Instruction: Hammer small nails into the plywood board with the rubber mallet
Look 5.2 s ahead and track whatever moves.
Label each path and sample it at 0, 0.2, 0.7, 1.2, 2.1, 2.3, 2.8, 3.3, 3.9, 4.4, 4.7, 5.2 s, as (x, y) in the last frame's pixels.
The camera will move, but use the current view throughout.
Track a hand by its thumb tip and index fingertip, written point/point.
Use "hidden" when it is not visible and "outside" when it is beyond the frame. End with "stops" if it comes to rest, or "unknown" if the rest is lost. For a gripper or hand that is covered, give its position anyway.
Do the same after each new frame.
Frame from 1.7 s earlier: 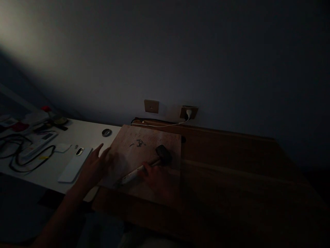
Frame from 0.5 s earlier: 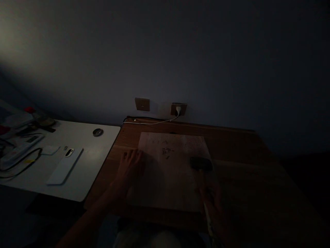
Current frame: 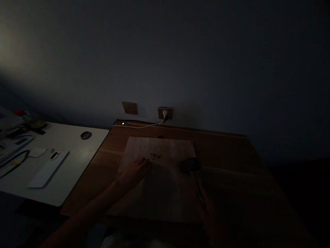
rubber mallet: (198, 188) (199, 186) (195, 181) (194, 181) (194, 181) (193, 180) (198, 178) (194, 172) (192, 172) (191, 172) (194, 178) (193, 181)
left hand: (146, 169)/(150, 169) (144, 167)/(151, 164) (158, 157)/(162, 156) (178, 147)/(180, 148) (178, 148)/(178, 150) (179, 149)/(181, 150) (180, 150)/(184, 150) (180, 151)/(186, 146) (180, 152)/(185, 145) (179, 151)/(183, 146) (164, 155)/(164, 150) (167, 160)/(166, 160)
right hand: (194, 192)/(196, 181) (197, 194)/(198, 181) (189, 184)/(194, 178) (189, 179)/(193, 173) (187, 179)/(191, 173) (188, 177)/(190, 174) (192, 174)/(196, 173) (186, 168)/(188, 168) (187, 167)/(189, 163) (186, 167)/(189, 164) (188, 174)/(192, 170) (188, 178)/(191, 174)

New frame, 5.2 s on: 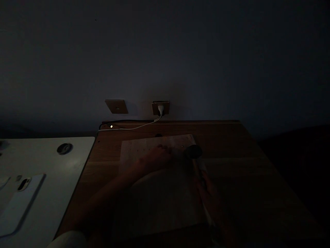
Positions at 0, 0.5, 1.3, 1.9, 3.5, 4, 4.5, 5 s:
rubber mallet: (201, 178) (200, 179) (200, 177) (195, 172) (195, 175) (194, 176) (193, 175) (188, 172)
left hand: (170, 161)/(169, 160) (170, 159)/(171, 160) (172, 146)/(173, 148) (172, 147)/(178, 143) (166, 150)/(170, 149) stops
right hand: (196, 177)/(195, 170) (197, 177)/(196, 170) (196, 178)/(196, 170) (189, 170)/(189, 163) (190, 173)/(192, 166) (189, 174)/(190, 169) (189, 174)/(188, 169) (183, 170)/(183, 164)

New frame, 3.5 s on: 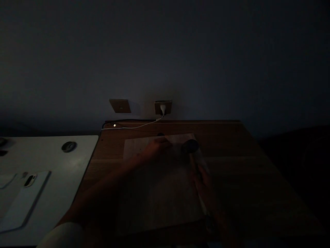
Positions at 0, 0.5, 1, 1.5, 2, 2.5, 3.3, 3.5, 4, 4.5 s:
rubber mallet: (197, 173) (195, 174) (194, 173) (190, 170) (186, 166) (183, 166) (192, 173) stops
left hand: (168, 148)/(172, 148) (169, 146)/(172, 147) (168, 146)/(172, 145) (168, 146)/(171, 146) (168, 147)/(171, 140) (167, 147)/(171, 139) (164, 172)/(167, 168) (165, 170)/(167, 170) (159, 145)/(164, 142) (160, 146)/(164, 145)
right hand: (192, 170)/(193, 165) (191, 172)/(192, 167) (191, 172)/(190, 167) (185, 168)/(185, 162) (181, 166)/(181, 158) (178, 166)/(178, 158) (187, 172)/(188, 166) stops

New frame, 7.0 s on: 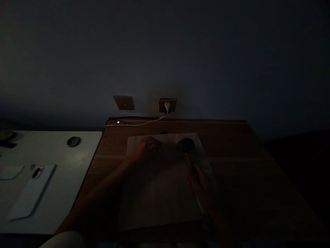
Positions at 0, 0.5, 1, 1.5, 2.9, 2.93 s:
rubber mallet: (193, 172) (189, 170) (180, 166) (175, 166) (185, 171) (185, 170)
left hand: (158, 147)/(161, 147) (157, 145)/(160, 145) (158, 145)/(161, 144) (157, 146)/(161, 138) (152, 144)/(156, 143) (152, 145)/(156, 144)
right hand: (187, 171)/(188, 165) (184, 171)/(183, 166) (173, 165)/(172, 160) (169, 164)/(168, 158) (180, 171)/(180, 164) (179, 171)/(180, 164)

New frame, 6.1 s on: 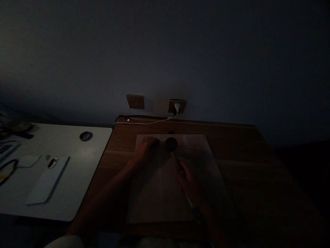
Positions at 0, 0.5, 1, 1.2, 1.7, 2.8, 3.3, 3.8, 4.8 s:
rubber mallet: (181, 169) (171, 163) (173, 164) (183, 165) (187, 169) (167, 163) (177, 173) (187, 184) (182, 181)
plywood board: (174, 174) (174, 174) (174, 174) (174, 174) (174, 174) (174, 174) (174, 174) (173, 175) (250, 177)
small nail: (158, 144) hidden hidden hidden hidden hidden hidden (215, 143) (215, 143)
small nail: hidden hidden hidden hidden (153, 144) hidden hidden (209, 142) (209, 142)
left hand: (156, 144)/(159, 144) (154, 145)/(158, 139) (154, 146)/(156, 137) (163, 158)/(166, 153) (150, 146)/(155, 144) (149, 146)/(152, 139) (149, 147)/(151, 138) (137, 157)/(141, 149) (198, 180)/(204, 173)
right hand: (175, 169)/(173, 162) (164, 162)/(163, 158) (166, 164)/(166, 157) (176, 164)/(176, 159) (180, 168)/(180, 161) (160, 163)/(159, 157) unknown

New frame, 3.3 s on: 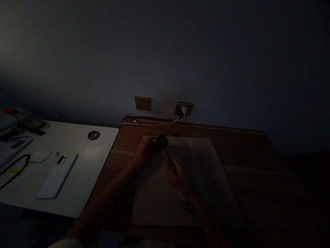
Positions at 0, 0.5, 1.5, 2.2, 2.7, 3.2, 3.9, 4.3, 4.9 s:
rubber mallet: (182, 176) (192, 187) (187, 184) stops
plywood board: (180, 177) (179, 178) (259, 184) (246, 183) (185, 176) stops
left hand: (154, 148)/(157, 139) (143, 157)/(147, 150) (204, 184)/(210, 177) (208, 186)/(214, 178) (148, 168)/(155, 165) (162, 144)/(168, 144) (168, 145)/(170, 146) (171, 136)/(167, 140) (172, 145)/(174, 144)

